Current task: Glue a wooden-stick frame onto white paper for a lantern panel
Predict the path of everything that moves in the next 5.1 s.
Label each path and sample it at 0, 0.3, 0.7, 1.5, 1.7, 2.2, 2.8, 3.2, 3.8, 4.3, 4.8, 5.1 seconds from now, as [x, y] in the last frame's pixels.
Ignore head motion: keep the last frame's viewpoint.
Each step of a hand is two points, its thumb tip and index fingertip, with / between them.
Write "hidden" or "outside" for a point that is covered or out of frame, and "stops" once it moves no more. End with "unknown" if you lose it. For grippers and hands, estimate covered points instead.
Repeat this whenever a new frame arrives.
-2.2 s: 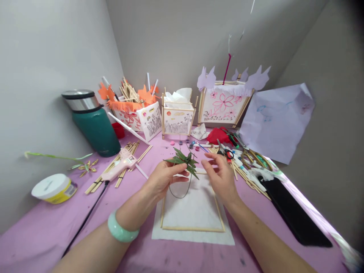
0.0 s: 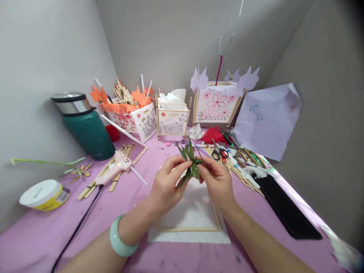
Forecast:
green leaf sprig with thin stem: [192, 161] [196, 159] [194, 163] [188, 161] [189, 163] [187, 158] [184, 157] [192, 156] [200, 154] [279, 177] [282, 196] [282, 196]
left hand: [188, 174]/[194, 163] [197, 189]/[194, 158] [182, 162]/[181, 159] [179, 158]/[181, 159] [180, 159]/[181, 162] [182, 161]/[181, 162] [183, 163]/[180, 162] [186, 168]/[182, 161] [167, 160]/[168, 162] [152, 146]/[154, 148] [154, 154]/[155, 156] outside
right hand: [197, 165]/[195, 158] [201, 162]/[200, 156] [200, 162]/[196, 157] [197, 165]/[193, 160] [198, 164]/[194, 161] [193, 169]/[188, 162] [192, 167]/[188, 166] [197, 162]/[196, 167] [205, 158]/[203, 164] [291, 174]/[299, 182] [264, 162]/[266, 165] [212, 166]/[215, 168]

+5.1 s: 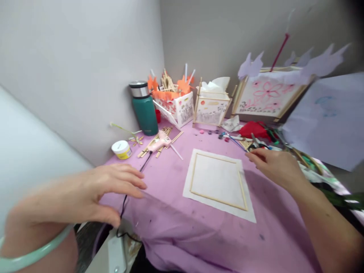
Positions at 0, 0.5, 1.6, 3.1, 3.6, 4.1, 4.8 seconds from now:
pink hot glue gun: [160, 141] [160, 141] [159, 142] hidden [279, 186] stops
left hand: [124, 211]/[141, 199] [160, 163]/[166, 158] [156, 147]/[153, 149] [187, 185]/[189, 186] [187, 185]/[190, 187] [187, 179]/[190, 180] [192, 174]/[195, 173]
right hand: [249, 154]/[251, 158] [244, 154]/[242, 157] [249, 156]/[247, 158] unknown

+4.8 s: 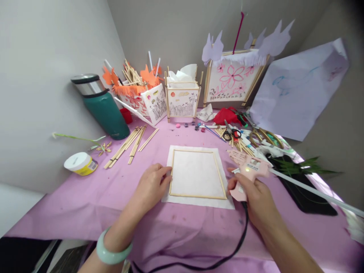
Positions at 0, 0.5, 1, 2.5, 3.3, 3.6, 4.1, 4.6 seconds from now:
pink hot glue gun: [249, 169] [248, 168] hidden [251, 177] [219, 152] [213, 139] [216, 145] [215, 148]
thin wooden stick: [172, 172] [172, 172] [172, 172] [172, 172] [172, 173] [163, 160] [175, 158] [176, 158]
left hand: [169, 175]/[173, 172] [171, 174]/[173, 175] [172, 174]/[172, 173] [171, 176]/[173, 174] [172, 162]/[169, 165] [165, 151]/[164, 157] [184, 148]/[185, 150] [185, 148]/[186, 151]

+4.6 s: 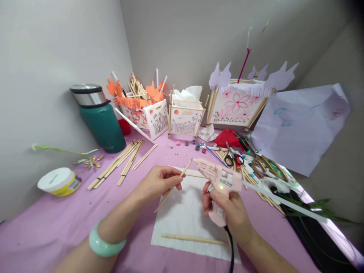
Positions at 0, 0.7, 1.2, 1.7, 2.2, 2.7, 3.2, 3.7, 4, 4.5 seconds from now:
pink hot glue gun: [221, 182] [219, 182] [219, 183] [218, 184] [204, 199] [204, 200] [203, 199] stops
thin wooden stick: [173, 186] [173, 185] [173, 185] [171, 180] [156, 162] stops
left hand: [185, 177]/[186, 178] [184, 177]/[185, 177] [184, 175]/[187, 176] [179, 167]/[182, 169] [155, 153]/[155, 158] stops
right hand: [210, 188]/[204, 192] [208, 188]/[204, 198] [208, 189]/[204, 198] [207, 194]/[203, 201] [197, 215]/[196, 226] [196, 214]/[196, 227] [195, 214]/[199, 233] [196, 212]/[202, 233] [196, 212]/[200, 232] [196, 209]/[197, 224]

